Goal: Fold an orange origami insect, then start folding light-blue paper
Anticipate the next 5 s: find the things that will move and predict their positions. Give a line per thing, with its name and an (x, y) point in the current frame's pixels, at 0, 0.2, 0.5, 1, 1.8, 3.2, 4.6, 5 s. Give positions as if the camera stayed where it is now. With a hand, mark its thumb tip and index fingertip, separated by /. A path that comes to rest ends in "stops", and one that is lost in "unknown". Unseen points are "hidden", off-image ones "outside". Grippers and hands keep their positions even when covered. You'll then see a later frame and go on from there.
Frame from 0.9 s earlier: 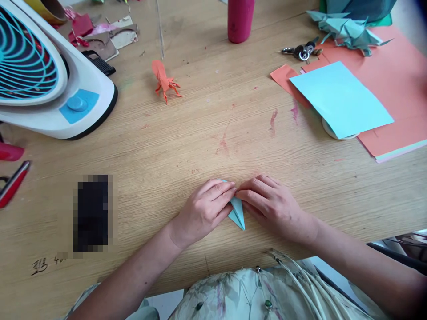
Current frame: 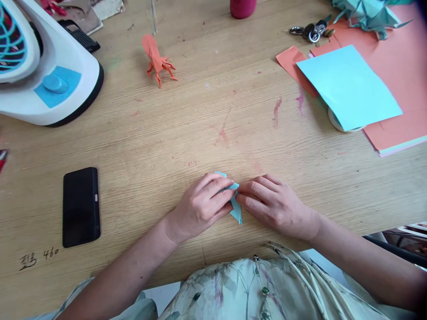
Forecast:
folded light-blue origami piece: (233, 198) (233, 198) (233, 198) (233, 197) (230, 193) (226, 192) stops
left hand: (234, 203)/(236, 194) (235, 204)/(237, 194) (235, 207)/(237, 193) (237, 208)/(237, 197) (228, 210)/(241, 197) (226, 204)/(236, 187) (219, 198)/(237, 182) (218, 199)/(237, 185)
right hand: (245, 203)/(240, 203) (245, 206)/(239, 205) (243, 208)/(241, 209) (248, 213)/(246, 214) (255, 225)/(243, 220) (249, 220)/(234, 204) (250, 203)/(237, 195) (258, 227)/(250, 221)

